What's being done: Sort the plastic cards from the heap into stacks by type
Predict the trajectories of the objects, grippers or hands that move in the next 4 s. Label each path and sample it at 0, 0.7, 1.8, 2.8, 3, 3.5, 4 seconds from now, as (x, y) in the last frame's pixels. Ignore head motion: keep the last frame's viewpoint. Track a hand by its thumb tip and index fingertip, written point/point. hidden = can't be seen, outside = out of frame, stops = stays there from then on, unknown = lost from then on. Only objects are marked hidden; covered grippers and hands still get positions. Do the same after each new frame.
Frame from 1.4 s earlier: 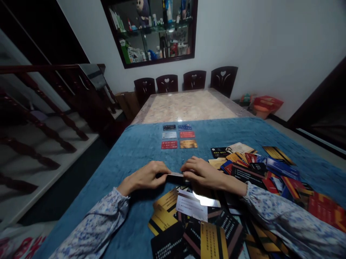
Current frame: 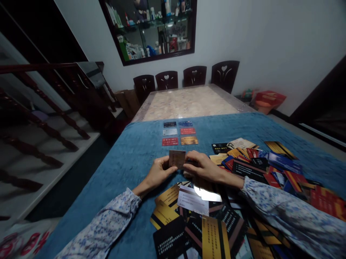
cream card with yellow print: (177, 160) (177, 170) (174, 166) (169, 155) stops
left hand: (179, 169)/(178, 166) (169, 175)/(172, 161) (168, 173)/(171, 161) (163, 160)/(165, 155) (164, 160)/(165, 155) (166, 161)/(168, 153) (187, 213)/(195, 195)
right hand: (184, 166)/(184, 166) (184, 166)/(181, 166) (184, 175)/(178, 164) (175, 162)/(176, 157) (175, 162)/(176, 157) (189, 159)/(184, 156) (195, 180)/(189, 182)

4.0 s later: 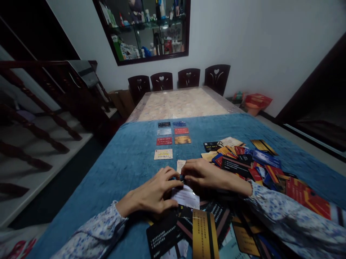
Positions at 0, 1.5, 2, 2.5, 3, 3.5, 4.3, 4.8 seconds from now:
pale lavender card: (186, 196) (175, 177) (175, 173) (174, 178) (175, 173) (175, 170) (175, 165) (166, 145)
left hand: (179, 207)/(187, 190) (163, 178)/(174, 175) (165, 178)/(173, 176) (172, 178)/(177, 173) (169, 177)/(169, 176) (167, 175)/(168, 156) (166, 173)/(172, 157) (160, 152)/(164, 140)
right hand: (187, 177)/(182, 179) (184, 181)/(184, 183) (185, 173)/(184, 177) (186, 176)/(180, 175) (184, 178)/(179, 173) (187, 170)/(180, 168) (186, 168)/(179, 157) (177, 150)/(170, 140)

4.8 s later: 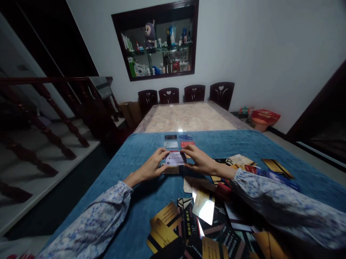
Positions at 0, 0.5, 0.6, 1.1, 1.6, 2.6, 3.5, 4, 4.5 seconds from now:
pale lavender card: (175, 159) (171, 144) stops
black card with light lettering: (248, 189) (248, 189) (248, 189) (248, 189) (248, 189) (248, 189) (258, 187) (235, 194) (229, 197)
left hand: (168, 165)/(172, 154) (165, 148)/(168, 143) (165, 148)/(167, 142) (165, 148)/(167, 145) (165, 148)/(167, 144) (191, 159)/(198, 151) (254, 218)/(260, 193) (231, 210)/(239, 196) (221, 206)/(232, 195)
right hand: (185, 165)/(178, 154) (178, 149)/(176, 144) (177, 148)/(176, 144) (177, 148)/(176, 146) (177, 147)/(175, 146) (206, 147)/(202, 149) (269, 196)/(258, 183) (244, 195)/(235, 186) (237, 206)/(228, 195)

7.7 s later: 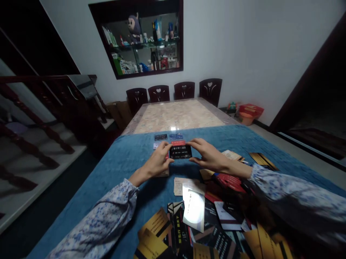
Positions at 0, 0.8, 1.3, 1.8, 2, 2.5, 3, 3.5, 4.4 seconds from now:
black card with light lettering: (181, 152) (161, 136) stops
red card with light lettering: (212, 194) (212, 194) (212, 194) (212, 194) (212, 194) (212, 194) (212, 194) (212, 194) (203, 199)
left hand: (172, 159)/(176, 147) (157, 141)/(159, 137) (158, 141)/(159, 139) (157, 142)/(159, 140) (157, 141)/(159, 139) (155, 138)/(157, 137) (165, 144)/(166, 147) (185, 171)/(188, 174) (201, 207)/(200, 206)
right hand: (190, 159)/(182, 146) (169, 140)/(167, 136) (169, 139)/(167, 137) (168, 139)/(165, 137) (168, 140)/(166, 137) (171, 133)/(170, 132) (183, 134)/(184, 137) (209, 168)/(212, 172) (206, 195)/(205, 196)

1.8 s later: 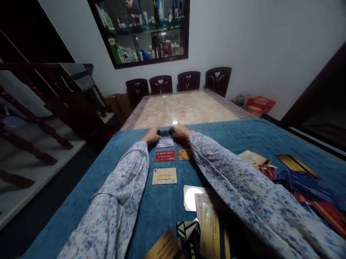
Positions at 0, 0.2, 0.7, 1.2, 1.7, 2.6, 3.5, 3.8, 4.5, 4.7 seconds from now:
red card with light lettering: (237, 209) (237, 209) (237, 209) (237, 209) (237, 209) (223, 217) (216, 207) (212, 200) stops
left hand: (160, 138)/(161, 136) (159, 138)/(161, 135) (158, 134)/(160, 133) (170, 142)/(171, 145) (199, 180)/(202, 183) (224, 232)/(220, 227) (198, 215)/(209, 213) (194, 208)/(210, 197) stops
right hand: (173, 136)/(169, 132) (173, 136)/(170, 133) (176, 128)/(175, 128) (192, 130)/(193, 134) (232, 178)/(238, 184) (227, 212)/(226, 213) (230, 209)/(218, 211) (227, 204)/(221, 210) (226, 202)/(213, 193) (226, 203)/(211, 188)

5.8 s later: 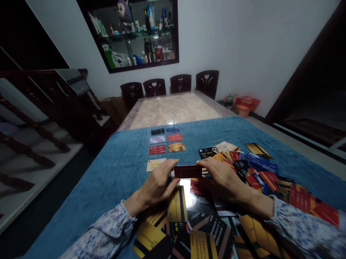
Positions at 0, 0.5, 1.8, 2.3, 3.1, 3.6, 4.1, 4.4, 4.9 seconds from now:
red card with light lettering: (188, 171) (187, 169) (156, 149) (156, 150) (156, 150) stops
left hand: (176, 178)/(180, 161) (174, 175)/(177, 160) (151, 155)/(153, 148) (151, 156)/(153, 150) (151, 156)/(153, 149) (151, 155)/(153, 148) (156, 159)/(155, 149) (172, 185)/(169, 171) (195, 224)/(182, 199)
right hand: (198, 177)/(195, 166) (199, 174)/(194, 162) (165, 154)/(164, 147) (165, 155)/(165, 149) (166, 155)/(163, 149) (165, 150)/(163, 145) (178, 160)/(174, 157) (186, 177)/(181, 174) (187, 192)/(176, 190)

